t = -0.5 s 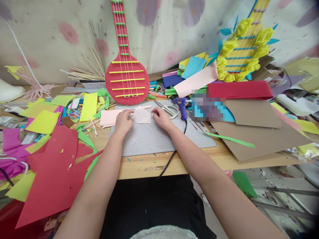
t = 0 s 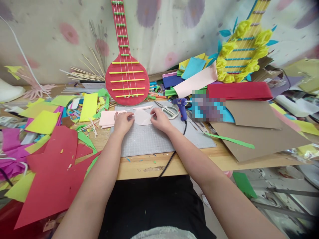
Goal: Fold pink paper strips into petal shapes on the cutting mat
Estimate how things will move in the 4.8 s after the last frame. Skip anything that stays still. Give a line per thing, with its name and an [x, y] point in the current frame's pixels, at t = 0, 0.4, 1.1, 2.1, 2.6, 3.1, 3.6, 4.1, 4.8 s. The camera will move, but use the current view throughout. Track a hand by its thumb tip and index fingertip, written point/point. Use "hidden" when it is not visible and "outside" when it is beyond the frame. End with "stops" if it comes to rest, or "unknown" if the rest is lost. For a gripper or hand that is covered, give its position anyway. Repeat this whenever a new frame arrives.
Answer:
small pale pink paper piece: [143, 118] [144, 118] [140, 111] [143, 117] [142, 117] [143, 117] [143, 116] [144, 117] [141, 117]
left hand: [134, 118]/[135, 115] [136, 114]/[136, 107] [137, 113]/[135, 111] [140, 122]/[140, 121] [140, 123]/[140, 121] [142, 120]/[140, 121] [143, 121]/[143, 120] [145, 121]/[143, 120] [132, 121]/[138, 117]
right hand: [153, 119]/[150, 115] [156, 119]/[151, 114] [150, 118]/[142, 112] [146, 120]/[147, 120] [145, 119]/[148, 118] [145, 119]/[148, 119] [146, 119]/[147, 118] [151, 118]/[148, 116] [149, 118]/[148, 116]

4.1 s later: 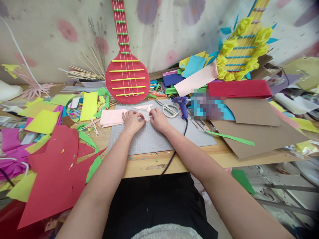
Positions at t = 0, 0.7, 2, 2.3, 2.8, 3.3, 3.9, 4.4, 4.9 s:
left hand: [146, 120]/[144, 119] [133, 120]/[139, 116] [138, 120]/[144, 112] [140, 119]/[144, 115] [142, 118]/[143, 113] [142, 119]/[144, 114] [146, 119]/[144, 118] [138, 119]/[144, 118] [148, 120]/[144, 118]
right hand: [152, 117]/[149, 115] [150, 117]/[149, 115] [148, 120]/[146, 118] [153, 121]/[148, 115] [147, 121]/[147, 115] [150, 119]/[146, 115] stops

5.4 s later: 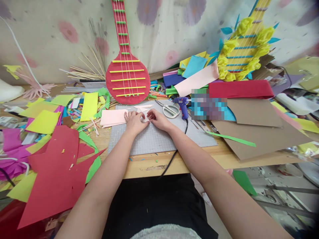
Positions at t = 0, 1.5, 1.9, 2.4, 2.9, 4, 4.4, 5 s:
left hand: [149, 122]/[145, 119] [148, 119]/[145, 118] [150, 119]/[145, 118] [150, 120]/[145, 118] [133, 115]/[137, 109] [136, 121]/[140, 113] [140, 118]/[142, 115] [142, 116]/[141, 111]
right hand: [152, 120]/[147, 115] [151, 120]/[147, 115] [153, 119]/[147, 114] [153, 114]/[150, 109] [147, 120]/[146, 115] [153, 117]/[147, 116] [153, 118]/[149, 114] [152, 116]/[150, 112]

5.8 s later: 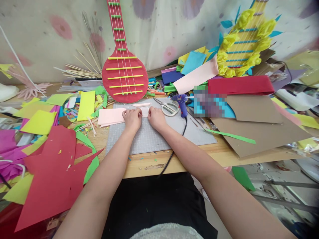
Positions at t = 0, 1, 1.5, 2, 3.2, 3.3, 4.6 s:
left hand: [140, 115]/[142, 115] [144, 115]/[143, 115] [138, 117]/[143, 115] [132, 111]/[134, 104] [142, 111]/[143, 111] [142, 112]/[142, 112] [137, 119]/[140, 112]
right hand: [150, 114]/[149, 112] [148, 115]/[149, 112] [154, 113]/[150, 111] [157, 112]/[154, 109] [149, 115]/[147, 109] [147, 119]/[143, 112] [150, 117]/[145, 108]

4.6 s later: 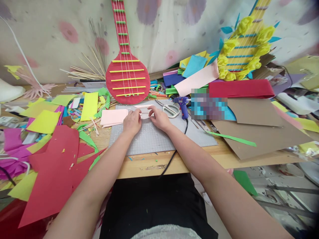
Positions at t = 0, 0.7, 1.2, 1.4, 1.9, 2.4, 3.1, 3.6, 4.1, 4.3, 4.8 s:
right hand: [152, 118]/[147, 110] [152, 118]/[150, 112] [151, 115]/[151, 111] [151, 115]/[151, 113] [151, 115]/[151, 113] [149, 115]/[151, 113] [156, 116]/[152, 112] [151, 111]/[150, 112] [152, 115]/[148, 112] [151, 115]/[148, 115] [150, 117]/[147, 115]

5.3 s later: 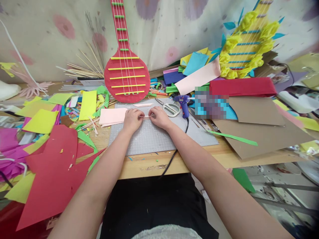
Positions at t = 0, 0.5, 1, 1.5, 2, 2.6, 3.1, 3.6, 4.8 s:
left hand: [141, 117]/[144, 117] [143, 118]/[144, 115] [140, 109]/[137, 107] [144, 111]/[145, 113] [143, 111]/[145, 113] [144, 111]/[144, 112] [142, 110]/[142, 110] [144, 111]/[143, 112] [146, 112]/[145, 111]
right hand: [152, 117]/[149, 116] [150, 118]/[148, 116] [148, 112]/[152, 109] [145, 114]/[150, 111] [146, 115]/[150, 111] [145, 113]/[151, 111] [145, 115]/[150, 111] [145, 113]/[148, 115] [144, 116]/[148, 119]

